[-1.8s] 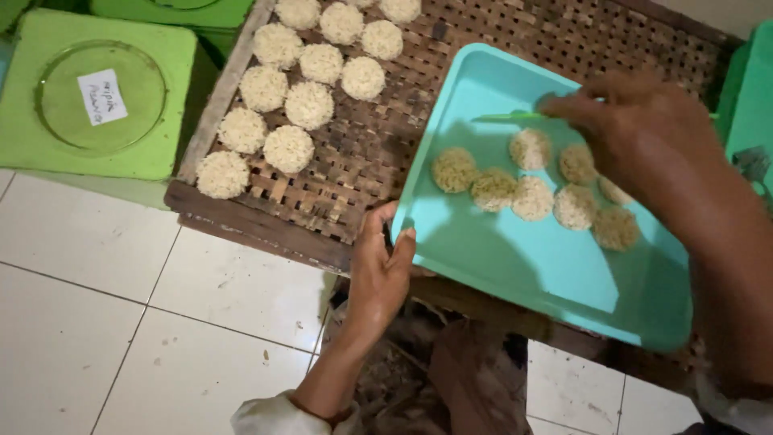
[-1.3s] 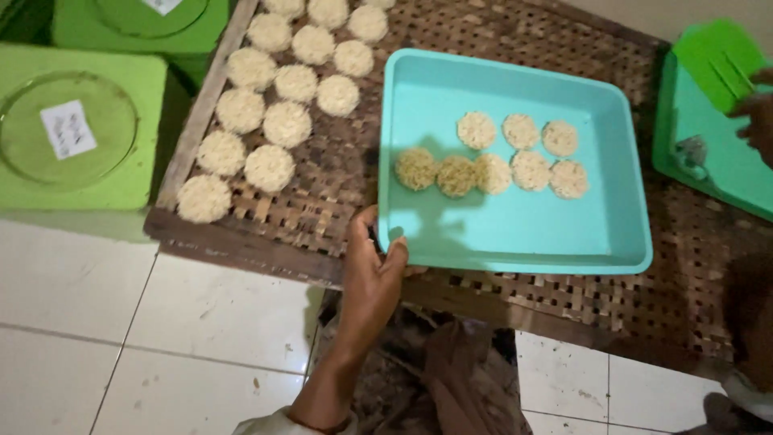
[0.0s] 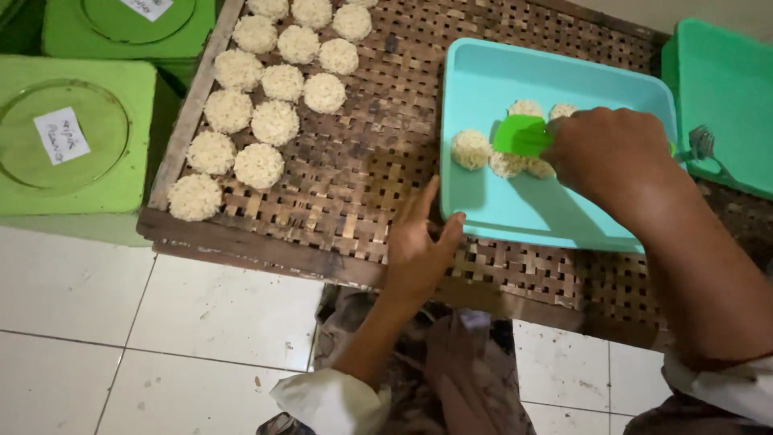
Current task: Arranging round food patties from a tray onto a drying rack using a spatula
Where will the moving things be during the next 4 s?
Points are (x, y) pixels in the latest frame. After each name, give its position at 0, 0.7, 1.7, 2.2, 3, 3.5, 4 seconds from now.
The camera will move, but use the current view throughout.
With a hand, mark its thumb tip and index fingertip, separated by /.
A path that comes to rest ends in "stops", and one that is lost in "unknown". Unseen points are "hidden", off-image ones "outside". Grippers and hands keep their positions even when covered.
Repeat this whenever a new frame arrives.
green plastic spatula: (537, 138) (511, 107) (484, 104) (514, 162) (537, 97) (563, 73) (550, 86)
round rice patty: (470, 149) (470, 149) (470, 149) (473, 147) (478, 103) stops
right hand: (569, 152)/(580, 155) (563, 111)/(518, 94) (516, 105)/(495, 91) (550, 162)/(521, 143) (577, 97)/(553, 78) (616, 87)/(583, 72) (572, 90)/(573, 84)

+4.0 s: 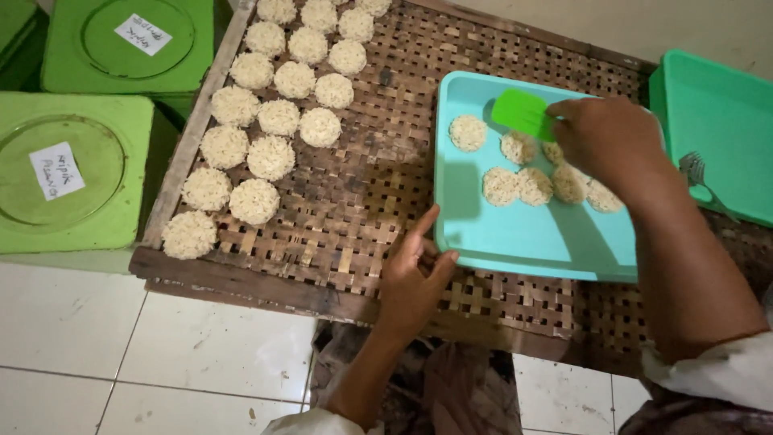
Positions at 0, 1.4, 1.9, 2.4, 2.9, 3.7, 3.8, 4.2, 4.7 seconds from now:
green plastic spatula: (535, 117) (511, 115) (463, 130) (510, 89) (527, 127) (525, 130) (528, 129) (473, 124) (463, 123)
right hand: (557, 122)/(558, 115) (536, 110)/(520, 100) (489, 120)/(490, 119) (552, 89)/(519, 76) (556, 129)/(538, 118) (556, 137)/(540, 122) (565, 143)/(547, 120) (510, 128)/(508, 124) (500, 117)/(510, 123)

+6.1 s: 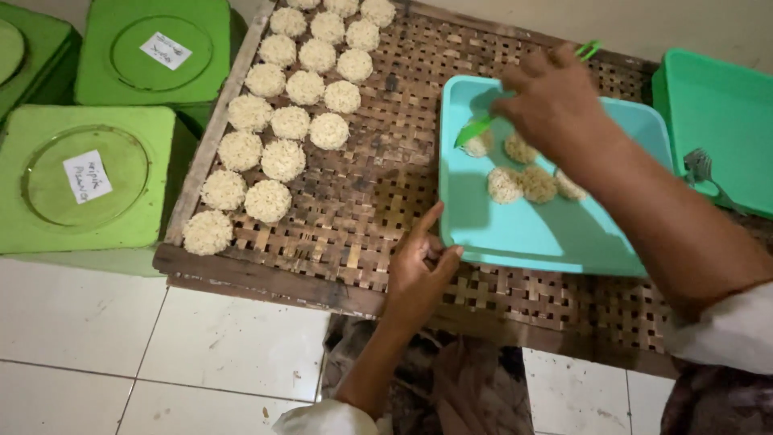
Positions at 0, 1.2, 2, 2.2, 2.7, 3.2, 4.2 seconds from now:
green plastic spatula: (482, 124) (491, 143) (504, 150) (494, 145) (493, 137) (502, 142) (510, 117)
round rice patty: (477, 141) (476, 116) (476, 116) (476, 116) (481, 118) stops
right hand: (528, 121)/(499, 105) (538, 167)/(513, 147) (554, 175)/(537, 160) (536, 168)/(519, 152) (534, 168)/(519, 147) (543, 175)/(526, 149) (537, 143)/(529, 136)

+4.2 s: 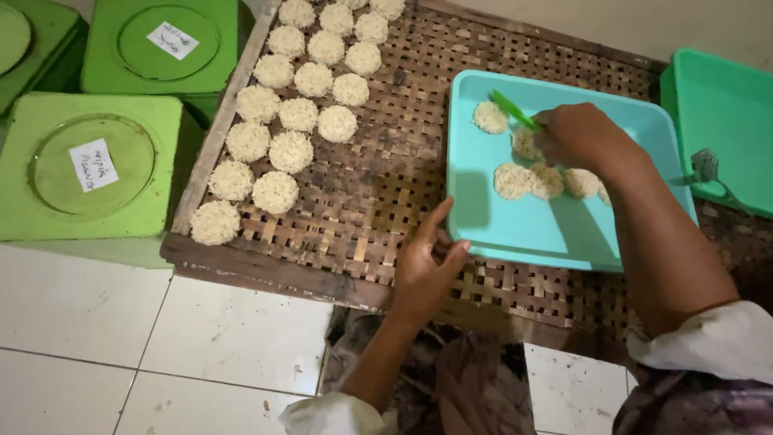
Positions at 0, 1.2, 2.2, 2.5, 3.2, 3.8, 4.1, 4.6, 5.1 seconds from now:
green plastic spatula: (519, 115) (515, 109) (528, 135) (530, 122) (505, 162) (499, 159) (519, 129) (539, 137) (515, 111)
right hand: (545, 141)/(538, 134) (546, 107)/(536, 105) (577, 145)/(551, 132) (567, 137)/(549, 126) (546, 177)/(523, 157) (542, 178)/(520, 153) (566, 155)/(544, 130) (589, 164)/(557, 134) (550, 126)/(532, 108)

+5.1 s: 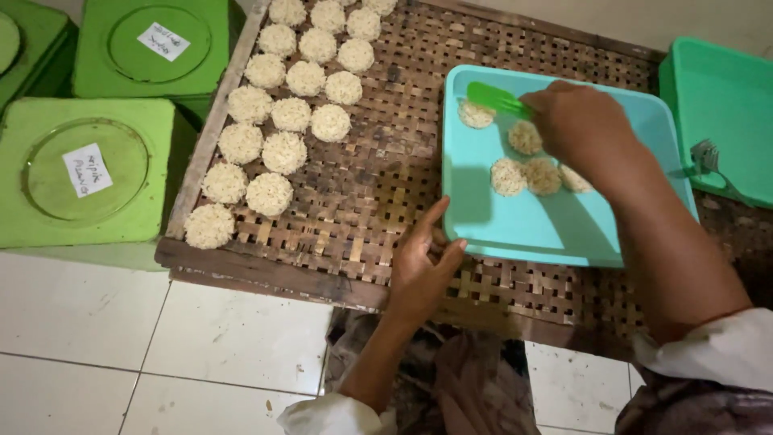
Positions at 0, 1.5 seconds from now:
green plastic spatula: (507, 103) (528, 144)
right hand: (543, 118)/(525, 100) (556, 148)/(555, 140)

